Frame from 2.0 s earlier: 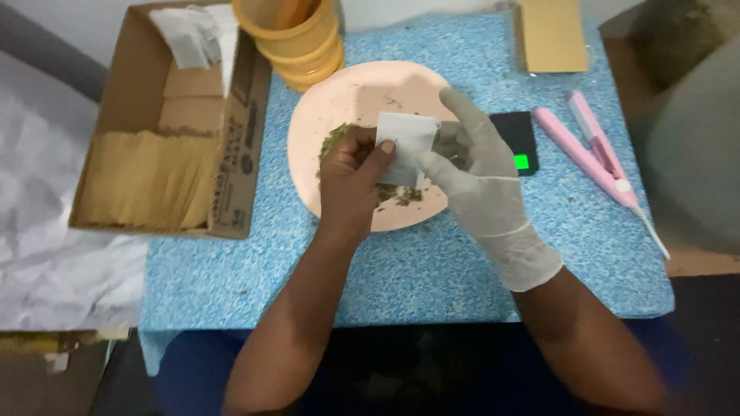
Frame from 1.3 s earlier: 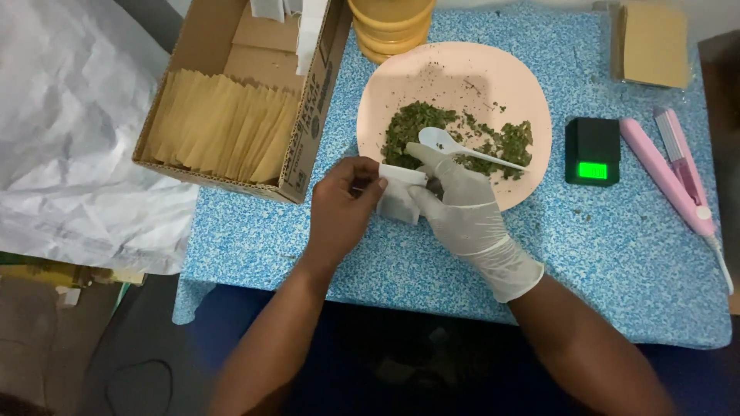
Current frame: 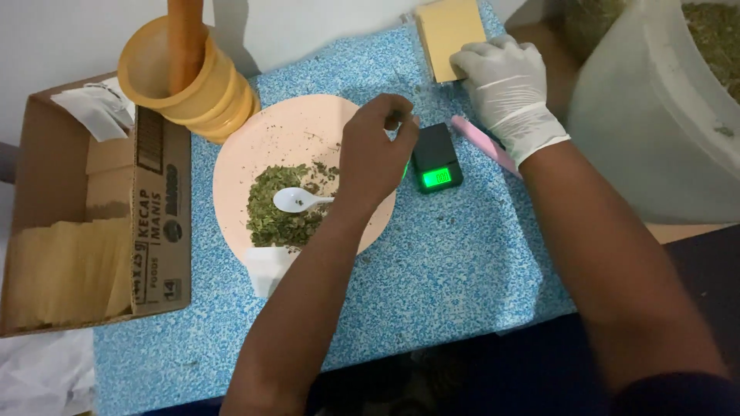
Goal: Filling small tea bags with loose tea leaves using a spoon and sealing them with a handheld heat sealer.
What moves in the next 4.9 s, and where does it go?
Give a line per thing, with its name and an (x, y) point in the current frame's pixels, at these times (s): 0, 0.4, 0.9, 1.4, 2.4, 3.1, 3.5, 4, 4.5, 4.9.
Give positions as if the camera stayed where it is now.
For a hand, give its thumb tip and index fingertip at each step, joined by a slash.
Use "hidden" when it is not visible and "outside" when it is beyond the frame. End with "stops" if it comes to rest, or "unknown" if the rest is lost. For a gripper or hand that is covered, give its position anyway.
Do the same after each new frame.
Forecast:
brown paper pouch: (452, 37) (454, 37) (455, 33) (246, 153) (233, 146) (238, 152) (237, 151) (240, 148) stops
left hand: (413, 118)/(412, 113) (402, 121)/(402, 118) (302, 139)/(305, 132) (242, 183)/(224, 158) (253, 198)/(234, 170) (230, 190)/(234, 177) (240, 192)/(240, 179) (248, 195)/(247, 186) stops
right hand: (477, 73)/(468, 75) (468, 64)/(465, 72) (475, 42)/(467, 39) (277, 157)/(273, 146) (251, 186)/(249, 162) (247, 196)/(254, 164) (243, 198)/(250, 165) (242, 193)/(249, 162) (250, 191)/(252, 165) (260, 183)/(257, 165)

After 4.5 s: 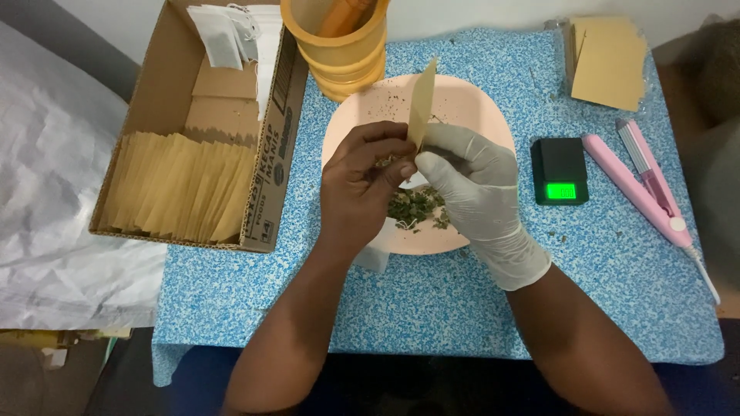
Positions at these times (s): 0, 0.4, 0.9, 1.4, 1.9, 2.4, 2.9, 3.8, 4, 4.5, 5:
brown paper pouch: (422, 106) (420, 110) (421, 107) (425, 107) (418, 138) (420, 146) (415, 152) (412, 158) (414, 150) (420, 139) (425, 132)
left hand: (411, 160)/(411, 145) (413, 160)/(410, 148) (419, 164)/(407, 149) (419, 167)/(402, 151) (418, 172)/(403, 145) (410, 137)/(413, 128) (413, 155)/(418, 125) (404, 145)/(408, 129) (402, 135)/(404, 122) (413, 131)/(408, 114) (406, 150)/(413, 115)
right hand: (414, 154)/(418, 129) (422, 148)/(419, 130) (423, 145)/(424, 126) (419, 151)/(420, 128) (433, 151)/(439, 133) (439, 146)/(444, 152) (447, 149)/(460, 150) (452, 131)/(442, 139) (457, 139)/(447, 124) (438, 143)/(449, 112) (439, 137)/(454, 119)

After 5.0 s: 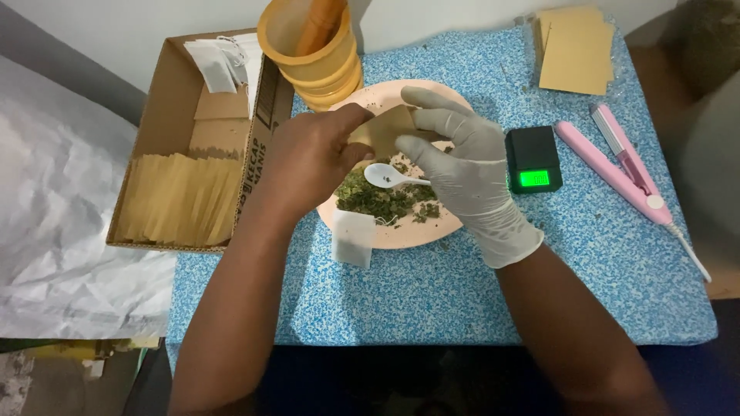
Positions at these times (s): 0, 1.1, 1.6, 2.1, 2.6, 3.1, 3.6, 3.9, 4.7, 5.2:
brown paper pouch: (384, 131) (391, 130) (381, 146) (385, 160) (369, 142) (385, 162) (392, 162) (380, 160) (387, 170) (354, 162)
left hand: (371, 149)/(373, 117) (345, 127)/(353, 126) (320, 139)/(363, 114) (401, 204)/(413, 162) (366, 181)/(385, 116) (368, 191)/(379, 181) (376, 198)/(411, 142) (348, 179)/(377, 119) (380, 204)/(405, 156) (360, 186)/(373, 146)
right hand: (395, 134)/(406, 116) (393, 152)/(393, 100) (389, 156)/(377, 144) (403, 138)/(410, 161) (389, 148)/(391, 149) (418, 158)/(401, 176) (439, 179)/(444, 193) (425, 166)/(395, 164) (428, 174)/(430, 195) (404, 160)/(375, 170)

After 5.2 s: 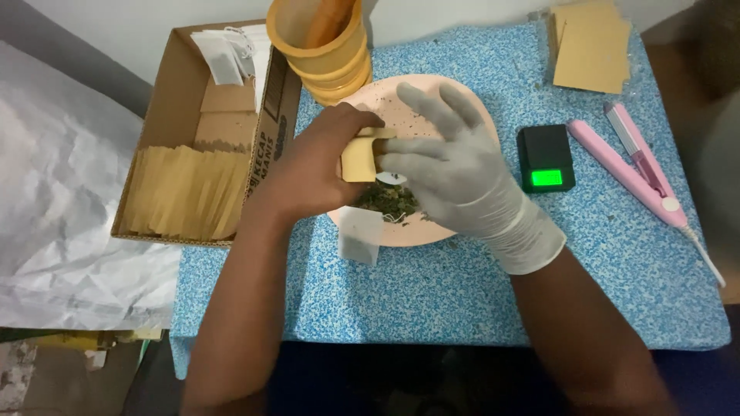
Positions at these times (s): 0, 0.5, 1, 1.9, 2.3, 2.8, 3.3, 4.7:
white filled tea bag: (360, 235) (360, 235) (360, 235) (359, 234) (372, 214) (407, 181) (403, 156) (413, 145)
brown paper pouch: (363, 155) (331, 141) (333, 155) (335, 155) (320, 150) (342, 154) (350, 156) (370, 157)
left hand: (368, 179)/(383, 138) (349, 153)/(340, 106) (350, 169)/(337, 121) (349, 176)/(338, 116) (334, 165)/(324, 115) (344, 175)/(342, 120) (356, 172)/(351, 121) (370, 185)/(364, 116)
right hand: (415, 154)/(385, 163) (386, 186)/(374, 178) (390, 208)/(361, 209) (381, 217)/(373, 219) (385, 200)/(369, 202) (422, 142)/(401, 144) (443, 136)/(426, 119) (442, 127)/(432, 114)

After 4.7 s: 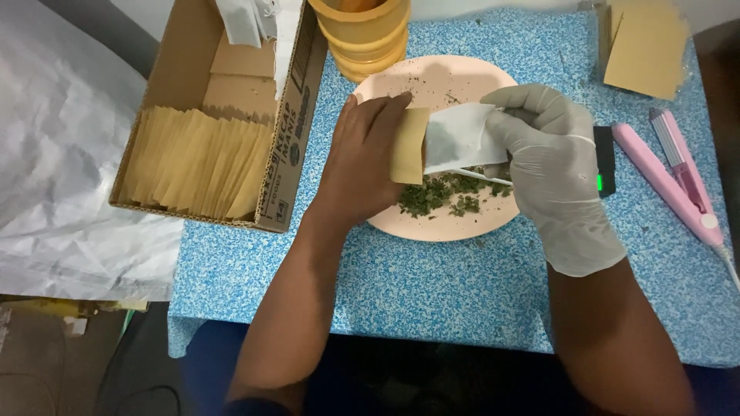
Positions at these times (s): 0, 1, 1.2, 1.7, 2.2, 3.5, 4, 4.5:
white filled tea bag: (462, 138) (456, 136) (454, 138) (446, 139) (447, 143) (450, 154) (439, 155) (432, 168)
brown paper pouch: (407, 146) (406, 144) (406, 145) (402, 143) (407, 143) (422, 150) (411, 151) (406, 163)
left hand: (402, 175)/(408, 99) (407, 174)/(405, 99) (407, 174)/(405, 100) (398, 167)/(403, 93) (404, 167)/(404, 93) (414, 173)/(425, 106) (408, 178)/(421, 104) (407, 187)/(431, 128)
right hand: (495, 120)/(485, 105) (487, 115)/(482, 107) (483, 118)/(479, 106) (477, 125)/(471, 115) (464, 127)/(466, 109) (450, 133)/(457, 115) (460, 140)/(430, 126) (443, 143)/(424, 158)

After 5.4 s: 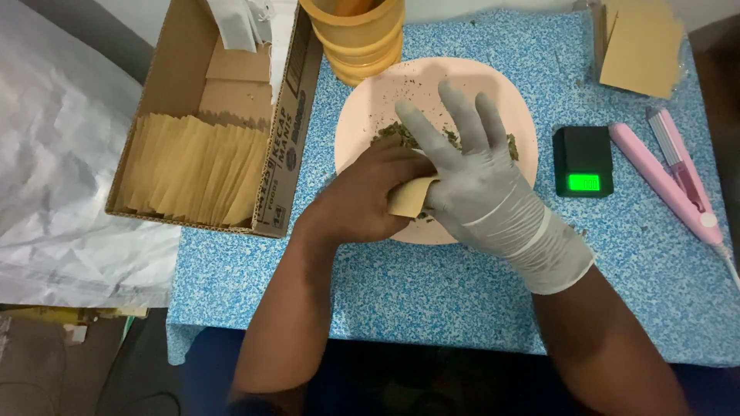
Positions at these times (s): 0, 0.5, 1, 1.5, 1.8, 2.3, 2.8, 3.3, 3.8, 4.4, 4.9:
brown paper pouch: (409, 195) (406, 192) (407, 194) (405, 193) (404, 190) (402, 180) (400, 135) (424, 153) (420, 155) (426, 150) (423, 149)
left hand: (421, 215)/(447, 177) (411, 210)/(446, 163) (423, 202)/(451, 169) (415, 206)/(447, 161) (427, 202)/(450, 153) (426, 192)/(430, 134) (440, 164)/(361, 77) (417, 148)/(411, 134) (421, 148)/(410, 121) stops
right hand: (436, 168)/(451, 192) (406, 174)/(426, 192) (403, 180)/(429, 198) (418, 167)/(446, 194) (411, 171)/(429, 194) (416, 181)/(423, 176) (413, 172)/(415, 121) (468, 127)/(476, 84) (444, 139)/(462, 87) (443, 142)/(467, 79) (437, 148)/(465, 79)

